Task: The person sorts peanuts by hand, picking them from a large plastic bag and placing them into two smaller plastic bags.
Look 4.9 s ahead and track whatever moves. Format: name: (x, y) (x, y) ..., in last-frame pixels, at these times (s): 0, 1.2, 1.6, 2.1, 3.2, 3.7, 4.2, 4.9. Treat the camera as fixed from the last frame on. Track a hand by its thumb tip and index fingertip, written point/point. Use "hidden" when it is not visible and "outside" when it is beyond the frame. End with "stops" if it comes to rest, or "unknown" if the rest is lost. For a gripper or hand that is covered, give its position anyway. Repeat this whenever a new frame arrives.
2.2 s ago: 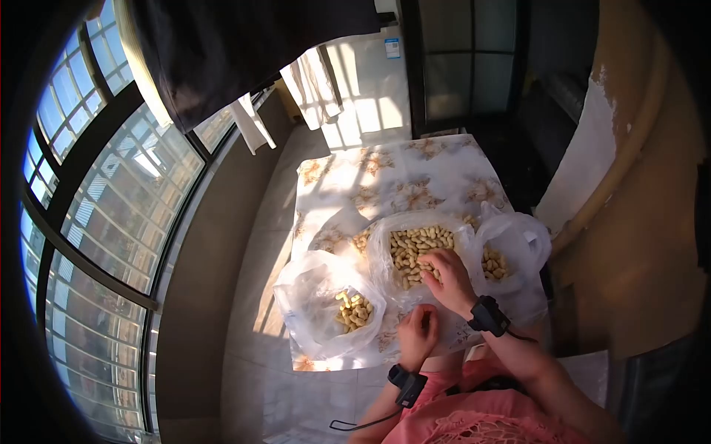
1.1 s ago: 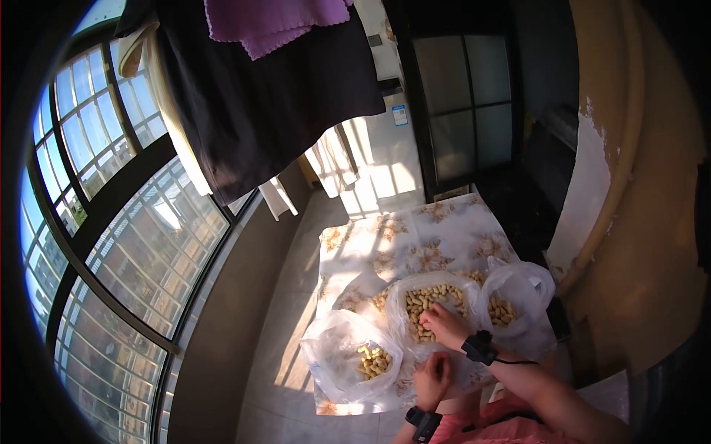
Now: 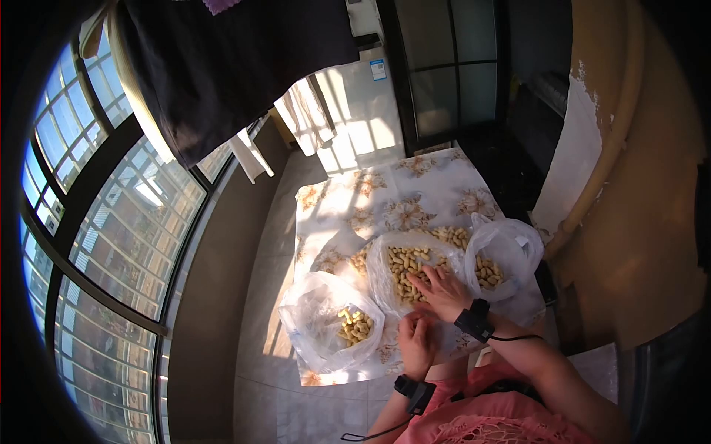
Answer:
peanut in shell: hidden (444, 276) (441, 295) (420, 325) (425, 316) (424, 315) (434, 313) (434, 312)
left hand: (430, 327)/(430, 320) (449, 323)/(446, 315) (424, 312)/(443, 307) (418, 323)/(425, 325) (424, 314)/(422, 307) (425, 319)/(414, 312) (427, 317)/(426, 314) (429, 319)/(425, 326)
right hand: (418, 303)/(412, 275) (444, 282)/(444, 281) (440, 297)/(439, 294) (421, 327)/(422, 321) (432, 324)/(430, 312) (432, 322)/(428, 313) (437, 316)/(438, 310) (436, 316)/(438, 310)

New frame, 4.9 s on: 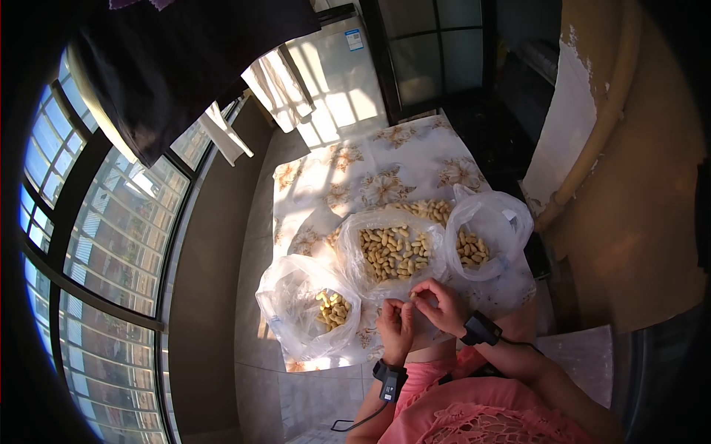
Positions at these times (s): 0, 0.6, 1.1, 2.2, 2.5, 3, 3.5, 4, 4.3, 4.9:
peanut in shell: (412, 295) (412, 305) (412, 305) (430, 295) hidden hidden hidden (415, 306) (418, 304) (418, 299)
left hand: (408, 302)/(404, 309) (416, 305)/(404, 309) (413, 304)/(406, 311) (415, 304)/(406, 304) (403, 303)/(399, 294) (410, 305)/(406, 294) (410, 304)/(407, 294) (413, 305)/(413, 299) stops
right hand: (414, 299)/(417, 292) (413, 302)/(415, 294) (413, 301)/(415, 293) (437, 300)/(433, 295) (414, 322)/(411, 311) (416, 319)/(411, 307) (416, 318)/(415, 309) (418, 318)/(421, 308) (421, 308)/(423, 302) (424, 302)/(424, 294)

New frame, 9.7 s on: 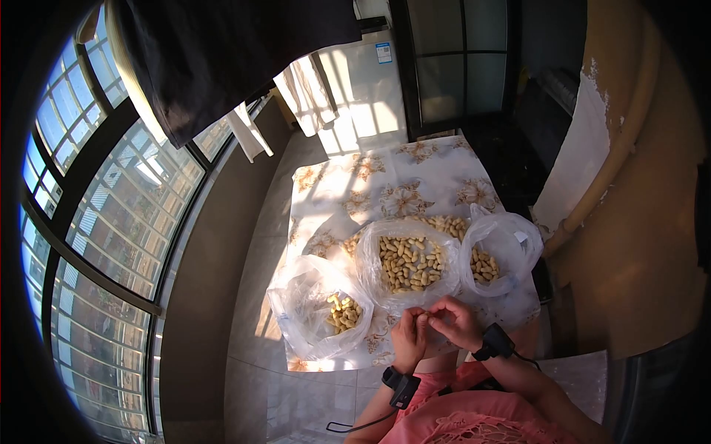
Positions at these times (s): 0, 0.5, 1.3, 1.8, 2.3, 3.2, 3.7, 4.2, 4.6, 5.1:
peanut in shell: (428, 314) (428, 311) (384, 313) (351, 310) hidden hidden hidden hidden hidden hidden
left hand: (425, 313)/(421, 312) (423, 314)/(420, 308) (417, 311)/(416, 303) (417, 315)/(415, 307) (412, 311)/(407, 301) (424, 313)/(426, 307) stops
right hand: (431, 320)/(431, 312) (432, 316)/(433, 309) (389, 319)/(388, 310) (360, 321)/(355, 309) (425, 321)/(422, 310) (431, 318)/(435, 313) (432, 315)/(432, 304) stops

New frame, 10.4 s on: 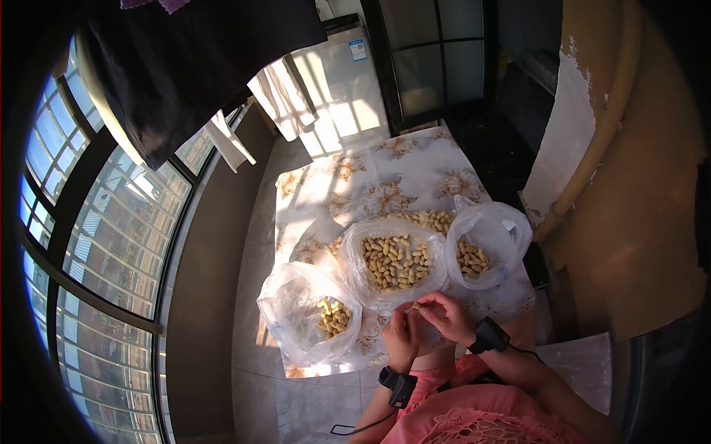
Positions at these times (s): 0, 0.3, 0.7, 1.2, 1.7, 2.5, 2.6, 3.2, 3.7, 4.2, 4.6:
peanut in shell: (414, 306) (416, 307) (416, 307) (416, 307) (418, 306) (339, 319) (339, 319) hidden hidden hidden hidden
peanut in shell: hidden hidden hidden hidden hidden hidden hidden hidden (413, 317) (425, 310) (424, 305)
right hand: (422, 311)/(420, 303) (422, 313)/(420, 302) (422, 313)/(420, 301) (422, 313)/(420, 302) (422, 313)/(421, 303) (350, 326)/(344, 319) (352, 325)/(345, 317) (417, 321)/(417, 312) (419, 326)/(421, 316) (425, 315)/(427, 307) (424, 312)/(428, 303)

